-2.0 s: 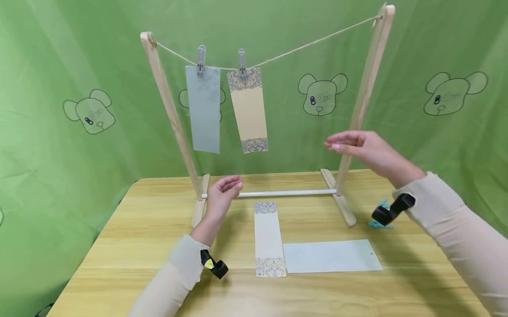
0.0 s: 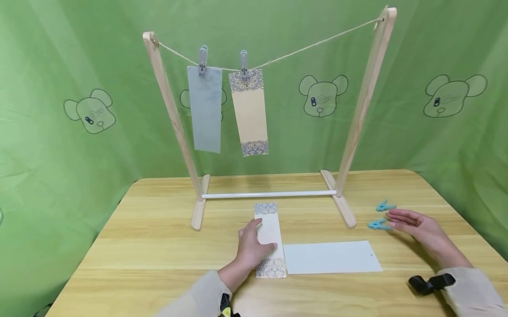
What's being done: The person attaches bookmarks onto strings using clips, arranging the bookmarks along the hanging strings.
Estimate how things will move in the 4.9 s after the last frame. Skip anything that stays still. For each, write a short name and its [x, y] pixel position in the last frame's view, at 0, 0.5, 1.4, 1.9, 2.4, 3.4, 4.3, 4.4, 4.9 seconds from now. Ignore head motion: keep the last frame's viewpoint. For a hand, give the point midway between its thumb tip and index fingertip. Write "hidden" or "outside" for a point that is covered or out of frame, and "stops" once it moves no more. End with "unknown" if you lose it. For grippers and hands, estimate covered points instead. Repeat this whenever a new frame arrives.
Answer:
cream bookmark with patterned ends: [269, 240] [268, 240] [274, 235] [276, 237] [276, 224] [285, 179] [283, 157] [283, 154] [283, 148]
turquoise plastic clip: [379, 225] [379, 225] [380, 225] [382, 218] [381, 204] [328, 140] [306, 77] [305, 66] [292, 33]
left hand: [281, 231] [280, 232] [276, 238] [275, 235] [276, 224] [283, 190] [281, 172] [282, 168] [283, 164]
right hand: [399, 215] [397, 216] [394, 221] [398, 215] [395, 194] [341, 132] [317, 69] [316, 59] [303, 26]

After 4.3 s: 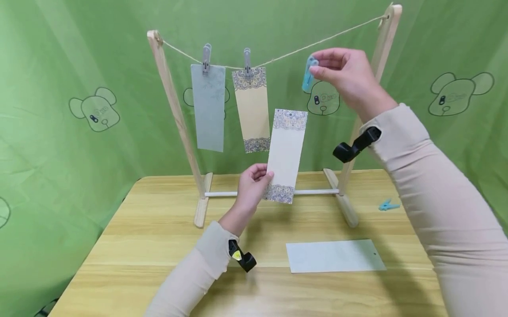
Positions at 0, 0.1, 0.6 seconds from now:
turquoise plastic clip: [310, 75] [309, 64] [295, 31]
right hand: [320, 67] [320, 58] [306, 24]

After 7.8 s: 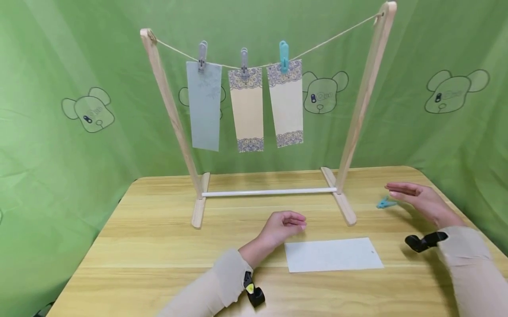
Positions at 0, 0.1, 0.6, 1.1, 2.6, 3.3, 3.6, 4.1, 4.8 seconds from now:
plain pale blue bookmark: [333, 254] [333, 254] [333, 254] [334, 255] [330, 252] [311, 245] [306, 243] [303, 210] [311, 164]
turquoise plastic clip: [386, 203] [386, 203] [386, 203] [386, 203] [394, 199] [386, 193] [383, 182] [373, 165] [358, 117]
left hand: [317, 223] [318, 224] [322, 232] [324, 243] [321, 248] [309, 233] [305, 232] [300, 210] [306, 174]
right hand: [399, 188] [401, 189] [401, 198] [399, 201] [411, 195] [403, 187] [400, 177] [390, 158] [373, 107]

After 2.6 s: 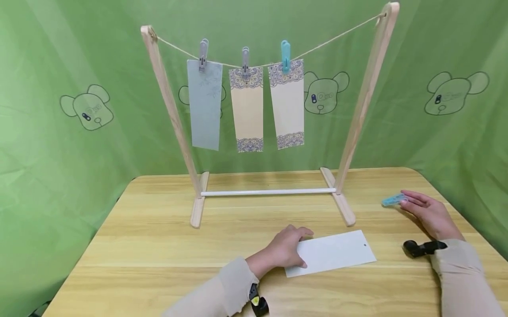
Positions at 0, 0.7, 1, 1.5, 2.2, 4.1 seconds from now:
plain pale blue bookmark: [329, 253] [310, 246] [305, 243] [302, 210] [312, 165] [319, 121]
turquoise plastic clip: [394, 200] [385, 194] [382, 183] [374, 166] [359, 118] [334, 21]
left hand: [321, 249] [308, 233] [305, 232] [300, 210] [306, 174] [312, 137]
right hand: [410, 196] [402, 188] [399, 178] [390, 159] [375, 108] [351, 9]

